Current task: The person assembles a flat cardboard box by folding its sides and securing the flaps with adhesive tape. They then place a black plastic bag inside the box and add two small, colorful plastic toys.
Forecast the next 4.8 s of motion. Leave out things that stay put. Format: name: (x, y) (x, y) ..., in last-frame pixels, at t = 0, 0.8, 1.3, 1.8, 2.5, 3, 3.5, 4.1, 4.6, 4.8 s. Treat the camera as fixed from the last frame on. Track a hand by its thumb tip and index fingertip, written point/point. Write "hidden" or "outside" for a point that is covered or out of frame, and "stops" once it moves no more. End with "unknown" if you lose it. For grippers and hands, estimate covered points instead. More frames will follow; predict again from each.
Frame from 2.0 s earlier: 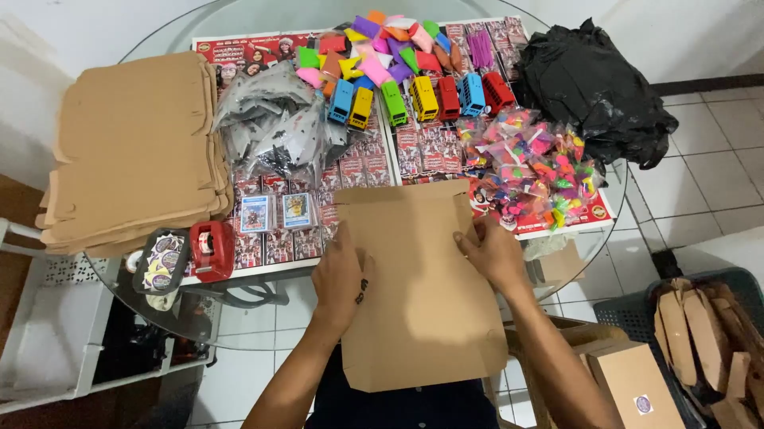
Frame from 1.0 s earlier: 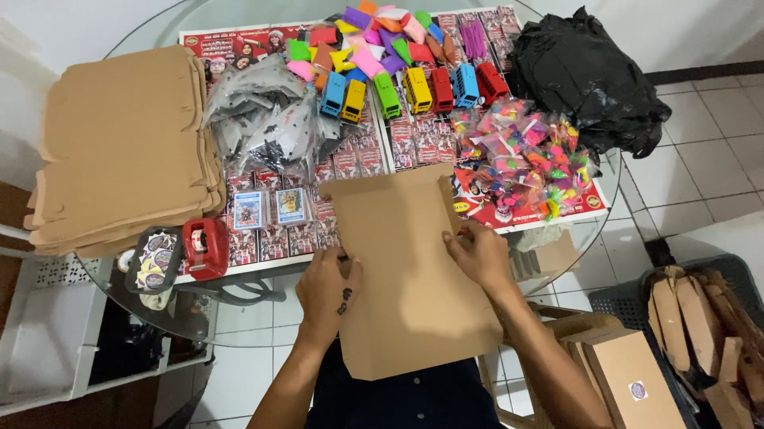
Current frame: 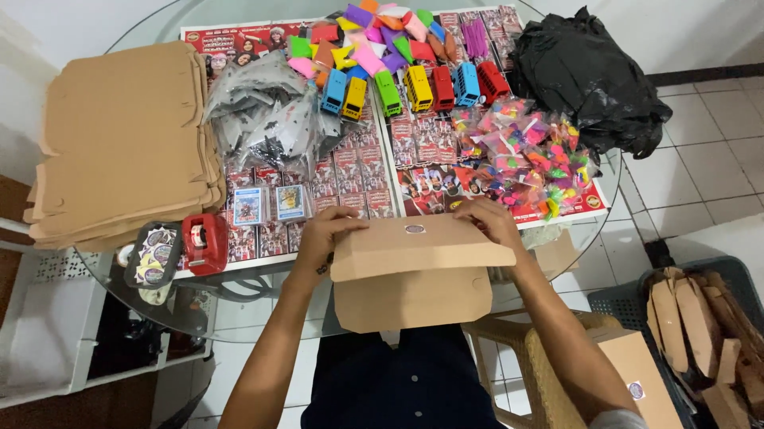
flat brown cardboard box blank: (413, 265) (404, 239) (407, 247) (417, 278) (419, 283) (417, 283) (422, 281) (423, 271) stops
left hand: (358, 233)/(366, 223) (365, 242)/(360, 231) (374, 265)/(371, 239) (386, 297)/(380, 277) (382, 301)/(386, 277) (383, 302)/(386, 274) (374, 303)/(383, 270) (176, 254)/(194, 266) (191, 254)/(200, 258) (191, 264)/(203, 266)
right hand: (455, 230)/(455, 216) (429, 246)/(445, 224) (439, 256)/(448, 229) (447, 287)/(460, 263) (450, 291)/(454, 264) (450, 288)/(452, 263) (401, 285)/(407, 257) (380, 286)/(384, 252) stops

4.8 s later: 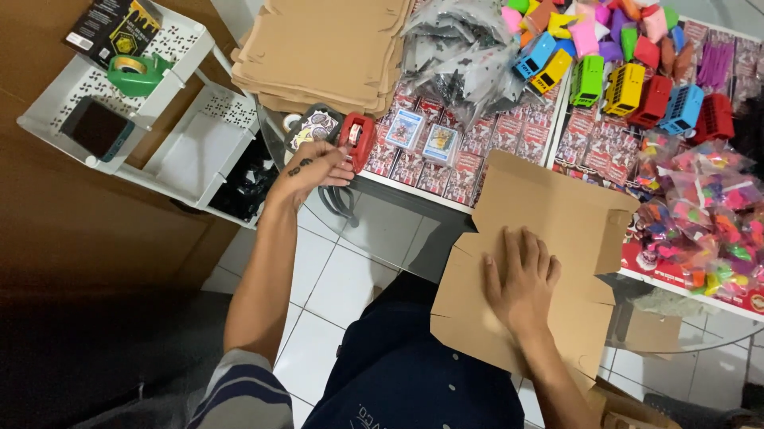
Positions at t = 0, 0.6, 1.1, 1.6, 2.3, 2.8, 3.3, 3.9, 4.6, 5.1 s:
strip of clear tape: (346, 154) (344, 163) (343, 165) (450, 228) (547, 248) (569, 250) (524, 254) (500, 237) stops
left hand: (347, 151)/(350, 158) (344, 167)/(348, 166) (345, 165)/(346, 171) (447, 233)/(450, 235) (530, 263)/(554, 241) (538, 279)/(567, 234) (499, 233)/(509, 220) (484, 255)/(503, 223) stops
right hand: (488, 258)/(507, 231) (488, 259)/(506, 230) (489, 258)/(508, 230) (534, 250)/(533, 238) (541, 258)/(542, 252) (566, 257)/(567, 248) (539, 266)/(535, 265) (509, 249)/(506, 251) stops

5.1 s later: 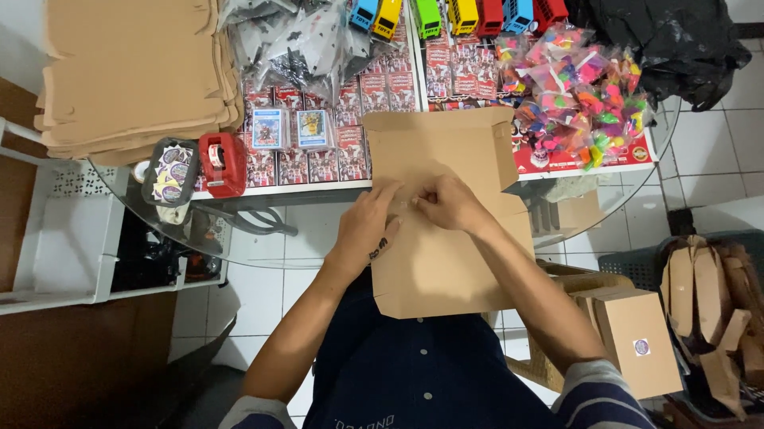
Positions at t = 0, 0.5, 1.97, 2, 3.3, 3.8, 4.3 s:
left hand: (396, 221)/(401, 186) (397, 219)/(400, 204) (396, 222)/(396, 196) (396, 223)/(395, 195) (399, 219)/(402, 204) stops

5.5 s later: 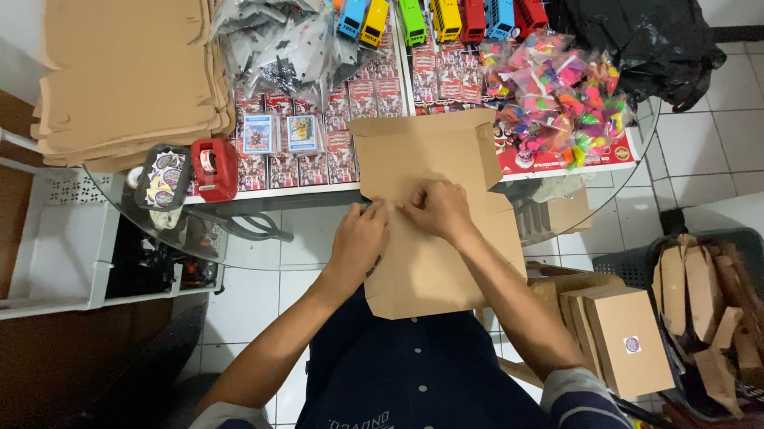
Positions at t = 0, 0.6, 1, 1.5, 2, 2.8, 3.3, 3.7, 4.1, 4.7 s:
strip of clear tape: hidden hidden hidden hidden hidden hidden (204, 189) (208, 196) (212, 197) (407, 208)
left hand: (385, 221)/(383, 220) (382, 226)/(378, 226) (382, 226)/(379, 226) (382, 228)/(378, 225) (227, 183)/(224, 177) (205, 176)/(212, 183) (205, 191)/(214, 197) (213, 195)/(221, 201) (220, 200)/(224, 204) (405, 209)/(404, 214)
right hand: (404, 206)/(416, 207) (406, 207)/(417, 207) (392, 204)/(414, 209) (406, 204)/(414, 202) (396, 227)/(397, 212) (396, 227)/(402, 230) (396, 228)/(402, 230) (397, 226)/(402, 229) (397, 226)/(403, 228) (455, 223)/(452, 212)

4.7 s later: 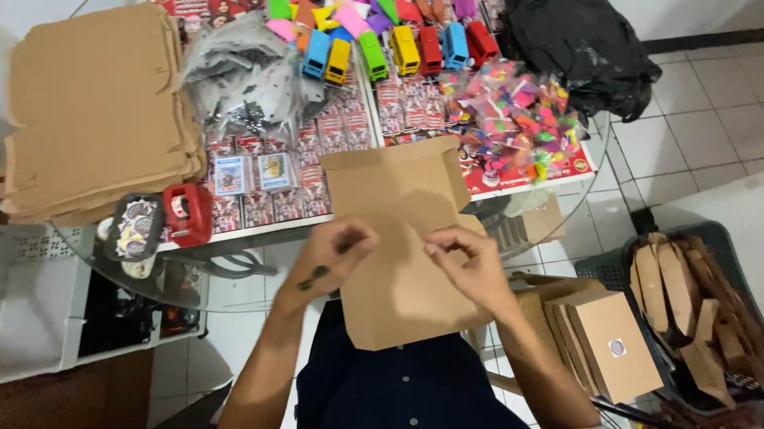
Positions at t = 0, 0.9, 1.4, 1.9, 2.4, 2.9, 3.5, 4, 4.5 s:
strip of clear tape: (380, 238) (477, 217) (463, 217) (456, 212) (456, 216) (447, 218) (440, 216) stops
left hand: (377, 240)/(377, 244) (474, 230)/(489, 188) (455, 217)/(460, 221) (440, 220)/(441, 211) (441, 218)/(441, 222) (435, 218)/(436, 226) (430, 216)/(427, 227) (429, 212)/(426, 222) (435, 216)/(429, 225)
right hand: (428, 248)/(423, 237) (478, 229)/(472, 229) (469, 212)/(467, 215) (469, 212)/(465, 213) (480, 198)/(473, 198) (454, 218)/(452, 217) stops

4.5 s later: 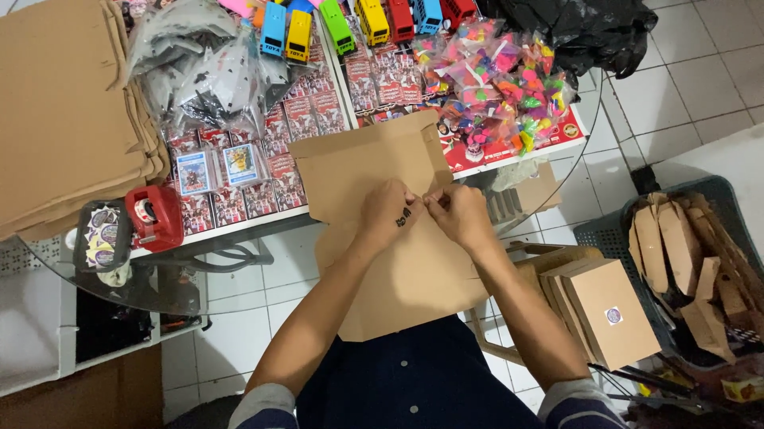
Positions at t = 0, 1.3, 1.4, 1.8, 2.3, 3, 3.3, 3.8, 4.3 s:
left hand: (416, 199)/(410, 209) (402, 198)/(403, 194) (402, 199)/(403, 195) (409, 202)/(401, 195) (408, 196)/(401, 191) (413, 201)/(406, 197) (427, 203)/(399, 194) stops
right hand: (431, 200)/(433, 203) (418, 206)/(437, 203) (418, 206)/(437, 203) (427, 202)/(442, 202) (438, 201)/(443, 201) (428, 225)/(438, 215) (478, 215)/(481, 204) (454, 220)/(464, 209) (451, 204)/(453, 211)

